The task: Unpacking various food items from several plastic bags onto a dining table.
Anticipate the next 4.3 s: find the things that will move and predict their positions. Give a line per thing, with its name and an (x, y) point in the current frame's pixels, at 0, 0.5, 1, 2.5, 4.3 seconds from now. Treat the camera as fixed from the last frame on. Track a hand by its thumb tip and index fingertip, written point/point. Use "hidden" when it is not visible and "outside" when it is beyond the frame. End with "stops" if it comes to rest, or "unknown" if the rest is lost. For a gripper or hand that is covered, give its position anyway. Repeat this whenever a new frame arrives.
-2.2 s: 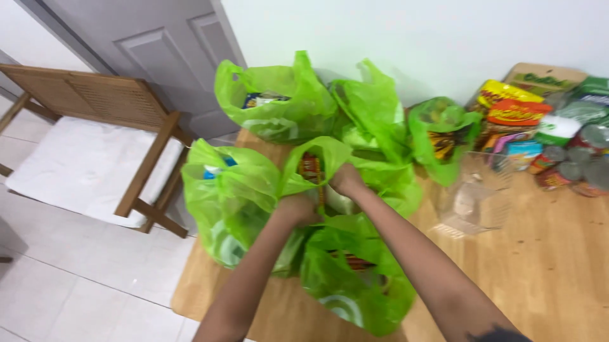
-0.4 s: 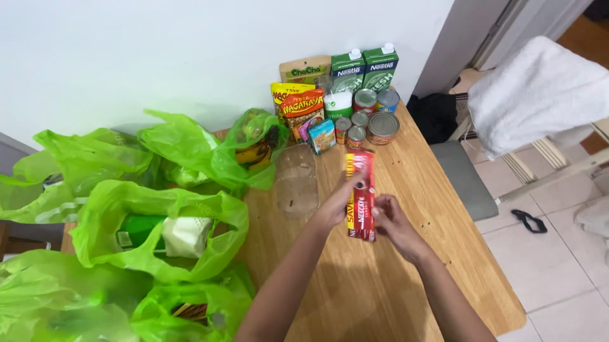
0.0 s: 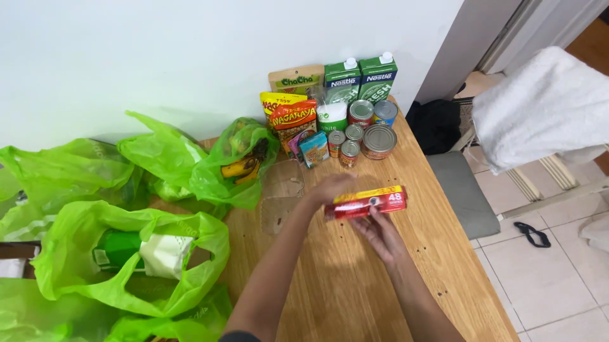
red Nescafe coffee pack: (367, 202) (363, 174) (332, 171) stops
white and green flour bag: (145, 254) (145, 254) (145, 254) (163, 246) (154, 264)
wide green plastic grocery bag: (133, 258) (133, 258) (133, 258) (175, 251) (139, 255)
left hand: (353, 178)/(355, 177) (328, 164)/(321, 158) (285, 192)/(277, 177) (164, 307)/(155, 295) (160, 310)/(149, 243)
right hand: (370, 209)/(366, 199) (364, 179)/(361, 176) (330, 171)/(327, 174) (170, 259)/(166, 233) (170, 182)/(193, 134)

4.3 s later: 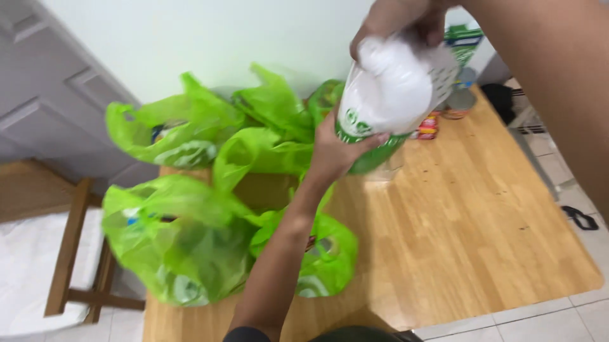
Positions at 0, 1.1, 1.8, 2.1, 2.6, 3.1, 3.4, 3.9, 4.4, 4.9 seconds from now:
white and green flour bag: (388, 105) (459, 145) (453, 142) (464, 143) (462, 145) (453, 158) (455, 165) (464, 141) (355, 46) (338, 81)
green plastic bag with bananas: (325, 103) (325, 103) (325, 103) (325, 103) (325, 103) (336, 110) (325, 122) (322, 145) (328, 131) (323, 122)
left hand: (387, 139)/(365, 103) (463, 155)/(453, 140) (463, 142)/(451, 130) (478, 147)/(457, 127) (471, 150)/(457, 132) (364, 97)/(357, 85) (358, 113)/(351, 97) (326, 111)/(309, 113) (325, 111)/(307, 113) (338, 95)/(325, 78)
right hand: (409, 45)/(398, 30) (467, 149)/(453, 130) (451, 161)/(453, 144) (452, 163)/(448, 155) (453, 162)/(449, 154) (451, 171)/(450, 160) (453, 178)/(454, 160) (468, 145)/(467, 139) (355, 57)/(354, 50) (340, 71)/(344, 54)

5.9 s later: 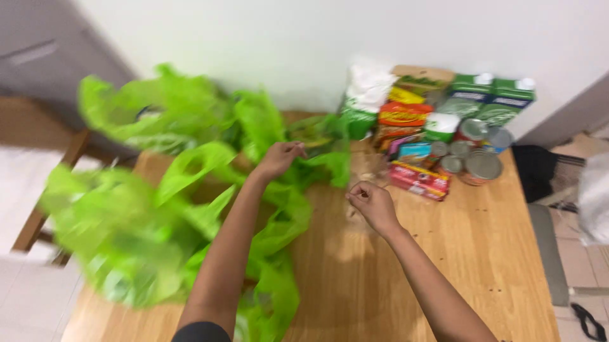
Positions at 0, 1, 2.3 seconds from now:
wide green plastic grocery bag: (228, 204) (239, 206) (245, 216)
green plastic bag with pale contents: (259, 128) (259, 128) (326, 117)
left hand: (298, 146)/(301, 149) (197, 184)/(201, 169) (213, 173)/(202, 131)
right hand: (348, 197)/(352, 196) (303, 185)/(306, 181) (366, 60)/(361, 49)

